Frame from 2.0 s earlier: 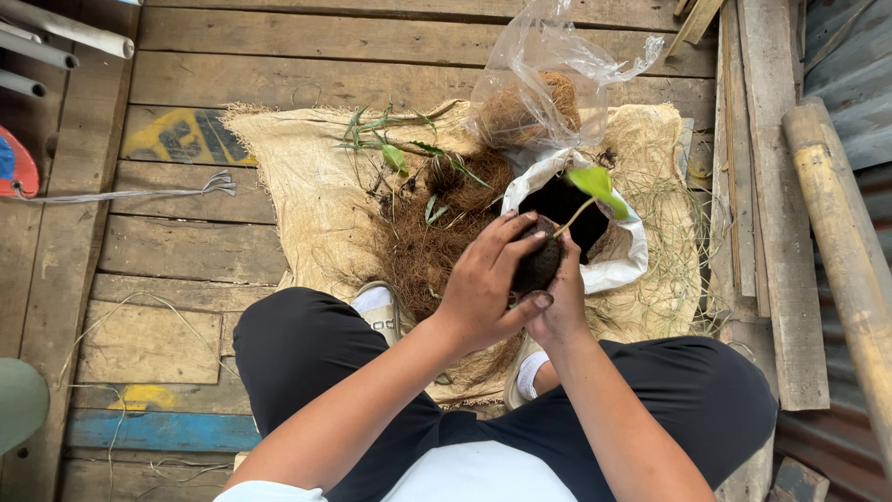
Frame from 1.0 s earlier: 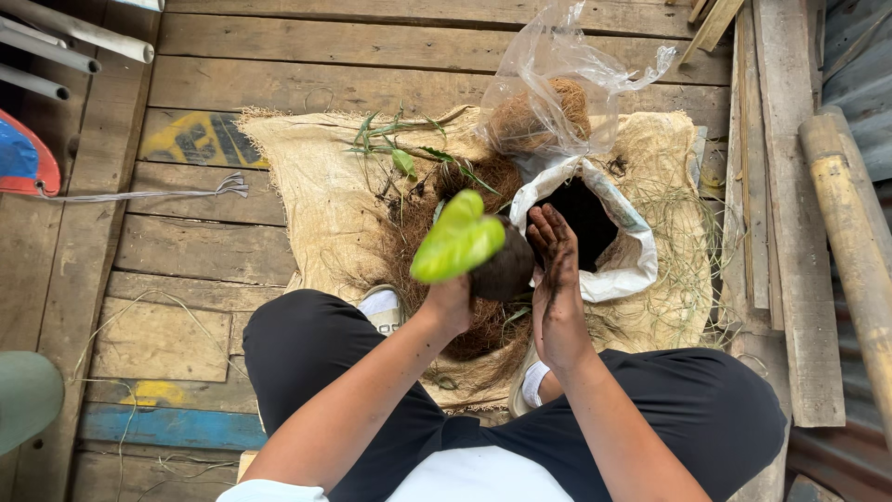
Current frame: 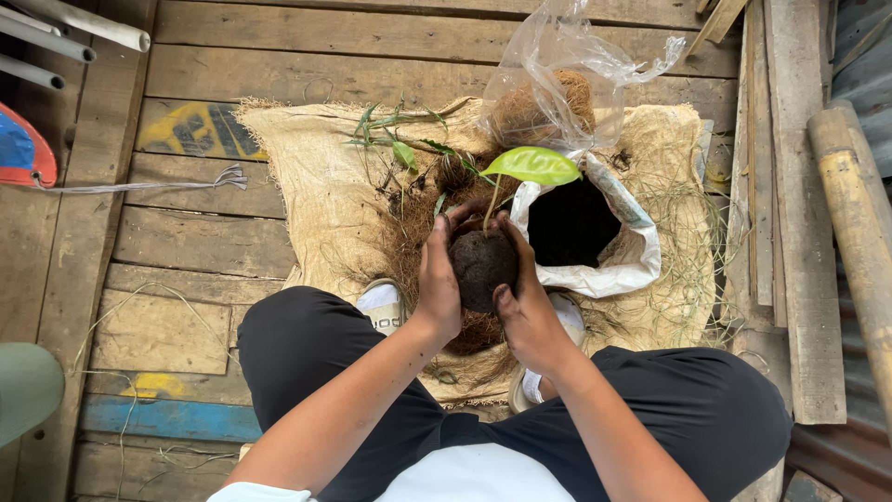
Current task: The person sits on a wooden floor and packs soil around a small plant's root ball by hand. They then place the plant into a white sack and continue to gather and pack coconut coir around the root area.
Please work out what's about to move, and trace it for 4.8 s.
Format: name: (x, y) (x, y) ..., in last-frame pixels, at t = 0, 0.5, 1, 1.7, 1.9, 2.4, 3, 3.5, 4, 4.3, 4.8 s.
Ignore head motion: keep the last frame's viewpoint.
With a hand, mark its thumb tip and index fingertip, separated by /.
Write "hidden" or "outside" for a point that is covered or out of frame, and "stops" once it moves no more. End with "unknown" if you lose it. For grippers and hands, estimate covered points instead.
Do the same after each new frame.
small plant with soil root ball: (484, 264) (488, 266) (482, 258) (510, 258) (514, 248) (550, 249) (487, 261) (556, 220) (579, 214) (567, 216) (554, 230)
left hand: (438, 218)/(479, 205) (419, 216)/(495, 222) (424, 228)/(469, 229) (453, 243)/(501, 223) (463, 254)/(493, 200) (507, 270)/(520, 217) (433, 209)/(489, 229) (425, 198)/(478, 180) (406, 185)/(458, 179) (397, 201)/(443, 192) (410, 221)/(446, 216)
right hand: (500, 291)/(507, 222) (475, 314)/(521, 224) (475, 298)/(515, 242) (524, 268)/(528, 231) (537, 270)/(542, 220) (532, 264)/(565, 221) (488, 281)/(513, 226) (535, 259)/(577, 178) (556, 225)/(590, 200) (545, 229)/(575, 204) (535, 247)/(560, 222)

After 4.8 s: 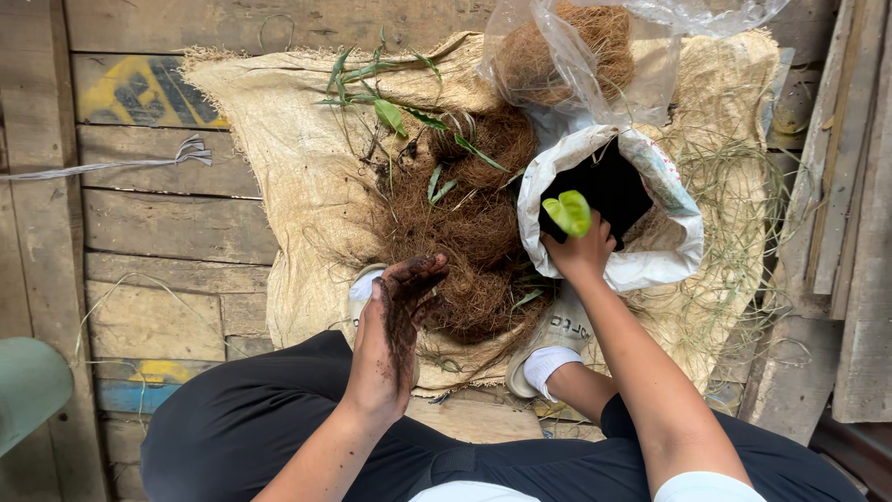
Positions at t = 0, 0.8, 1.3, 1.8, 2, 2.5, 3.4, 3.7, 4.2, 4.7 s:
clump of brown coconut coir: hidden (459, 252) (459, 252) (458, 261) (462, 266) (468, 289) (449, 279) (439, 285) (436, 278) (425, 272)
left hand: (375, 283)/(425, 260) (337, 296)/(392, 263) (312, 304)/(364, 275) (357, 302)/(393, 273) (450, 328)/(409, 267) (400, 285)/(400, 267) (447, 321)/(403, 245) (444, 321)/(401, 242) (443, 314)/(393, 241) (436, 309)/(385, 237)
right hand: (543, 239)/(574, 207) (498, 269)/(481, 216) (498, 266)/(497, 239) (485, 269)/(496, 225) (483, 284)/(507, 231) (511, 302)/(536, 247) (496, 278)/(520, 222) (469, 312)/(477, 244) (478, 302)/(469, 262) (486, 295)/(496, 226)

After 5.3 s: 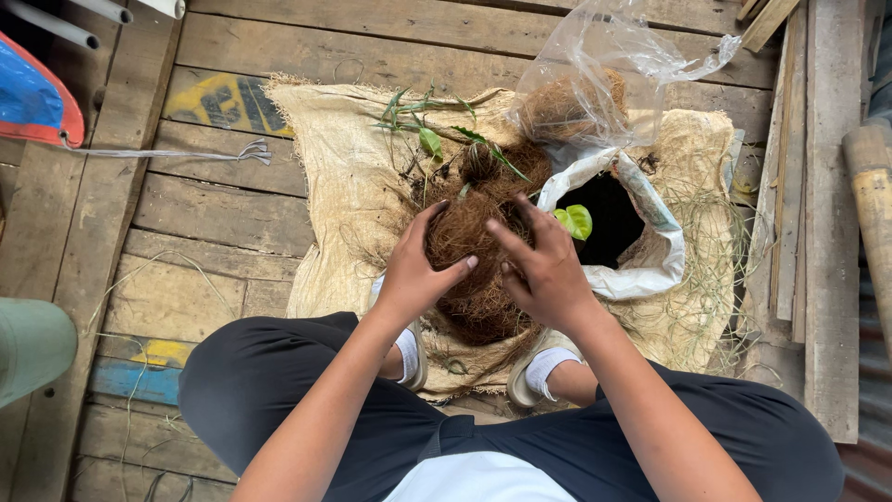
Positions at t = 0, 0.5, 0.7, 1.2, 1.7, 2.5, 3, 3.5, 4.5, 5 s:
clump of brown coconut coir: (468, 237) (496, 250) (501, 234) (483, 228) (482, 239) (492, 242) (489, 240) (488, 244) (497, 255) (506, 231)
left hand: (477, 264)/(438, 206) (424, 237)/(452, 216) (474, 267)/(444, 195) (491, 274)/(429, 197) (477, 248)/(461, 217) (479, 254)/(473, 228) (476, 253)/(472, 233) (481, 255)/(487, 251) (494, 265)/(484, 229) (489, 248)/(477, 212)
right hand: (512, 270)/(493, 224) (516, 252)/(528, 215) (537, 230)/(547, 202) (517, 240)/(522, 217) (490, 272)/(519, 203) (513, 256)/(508, 226) (502, 262)/(494, 241) (501, 267)/(498, 234) (519, 270)/(509, 224) (528, 234)/(530, 212)

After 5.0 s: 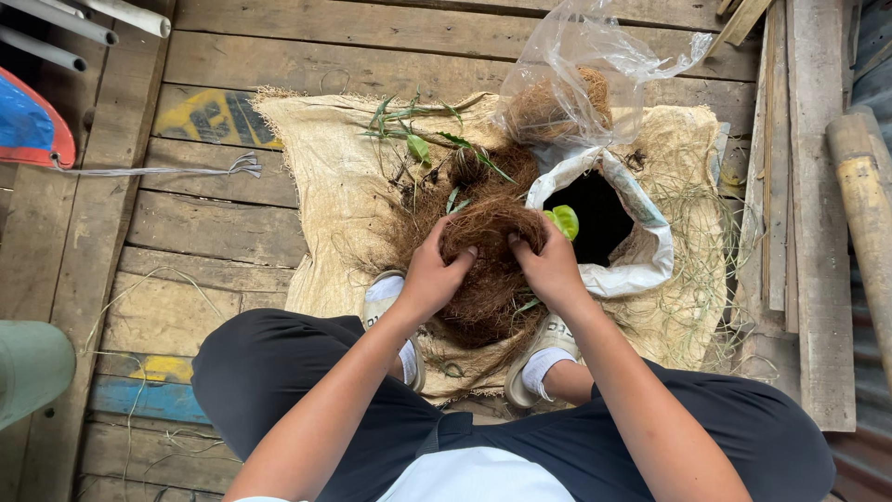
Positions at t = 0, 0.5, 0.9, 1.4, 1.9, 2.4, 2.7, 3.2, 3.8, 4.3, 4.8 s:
clump of brown coconut coir: (492, 234) (485, 231) (479, 243) (499, 230) (510, 206) (489, 232) (490, 236) (483, 241) (486, 247) stops
left hand: (474, 251)/(462, 216) (469, 245)/(471, 222) (459, 245)/(453, 222) (478, 253)/(440, 187) (469, 240)/(388, 190) (483, 257)/(472, 214) (483, 254)/(482, 228) (465, 252)/(463, 220) (487, 262)/(456, 200) (457, 267)/(470, 233) (464, 261)/(472, 220)
right hand: (512, 236)/(515, 215) (497, 246)/(498, 227) (504, 265)/(527, 190) (531, 228)/(535, 201) (548, 207)/(561, 191) (505, 248)/(506, 215) (504, 250)/(502, 221) (498, 271)/(509, 199) (508, 247)/(503, 216) (496, 264)/(504, 211) (506, 261)/(495, 227)

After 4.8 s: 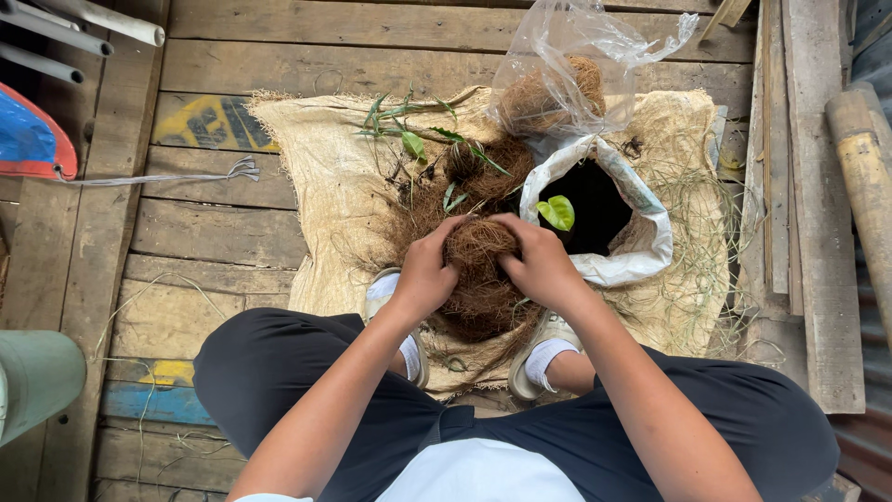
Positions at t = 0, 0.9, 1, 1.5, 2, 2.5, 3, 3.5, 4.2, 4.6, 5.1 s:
clump of brown coconut coir: (479, 245) (489, 219) (488, 219) (472, 229) (491, 229) (457, 208) (483, 220) (489, 218) (483, 241) (477, 244) (483, 250)
left hand: (461, 257)/(468, 216) (480, 241)/(412, 183) (484, 244)/(421, 183) (471, 236)/(466, 213) (494, 264)/(448, 183) (427, 210)/(412, 184) (480, 240)/(444, 190) (477, 236)/(430, 175) (466, 254)/(475, 210) (471, 252)/(475, 210) (464, 263)/(475, 228)
right hand: (503, 256)/(491, 222) (522, 232)/(536, 199) (521, 225)/(532, 194) (484, 248)/(493, 218) (514, 240)/(515, 192) (490, 241)/(554, 176) (504, 234)/(513, 198) (511, 232)/(513, 199) (499, 245)/(513, 209) (502, 250)/(493, 223) (497, 253)/(494, 215)

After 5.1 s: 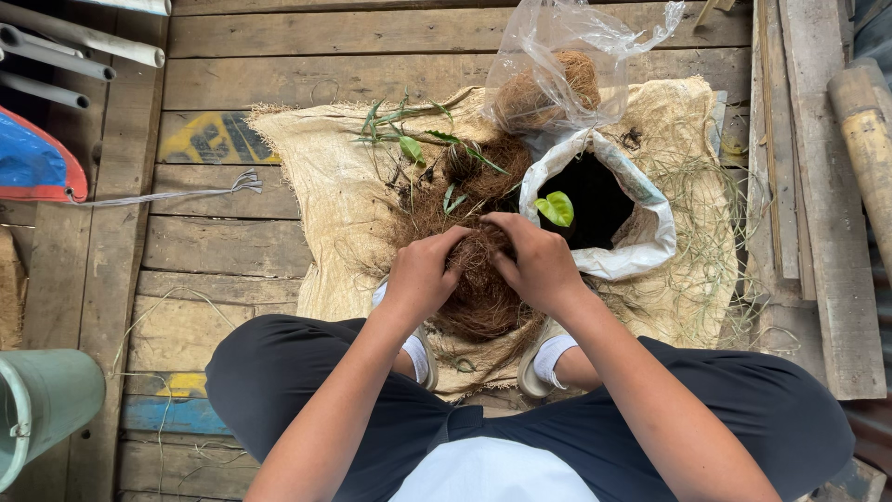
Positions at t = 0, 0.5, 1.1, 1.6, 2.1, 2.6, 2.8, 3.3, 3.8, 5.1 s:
clump of brown coconut coir: (478, 252) (479, 252) (456, 215) (479, 225) (478, 225) (482, 236) (481, 239) (476, 248) (481, 236) (457, 230)
left hand: (460, 266)/(469, 230) (477, 267)/(454, 195) (416, 225)/(408, 192) (464, 238)/(443, 194) (471, 243)/(452, 205) (473, 251)/(465, 209) (470, 251)/(468, 221) (462, 240)/(460, 224) (473, 241)/(425, 182) (393, 205)/(452, 201)
right hand: (492, 254)/(487, 217) (501, 249)/(499, 226) (497, 226)/(523, 184) (501, 225)/(505, 200) (490, 236)/(498, 205) (489, 244)/(501, 207) (486, 253)/(497, 193) (490, 254)/(488, 220) (514, 223)/(528, 207) (542, 233)/(540, 222)

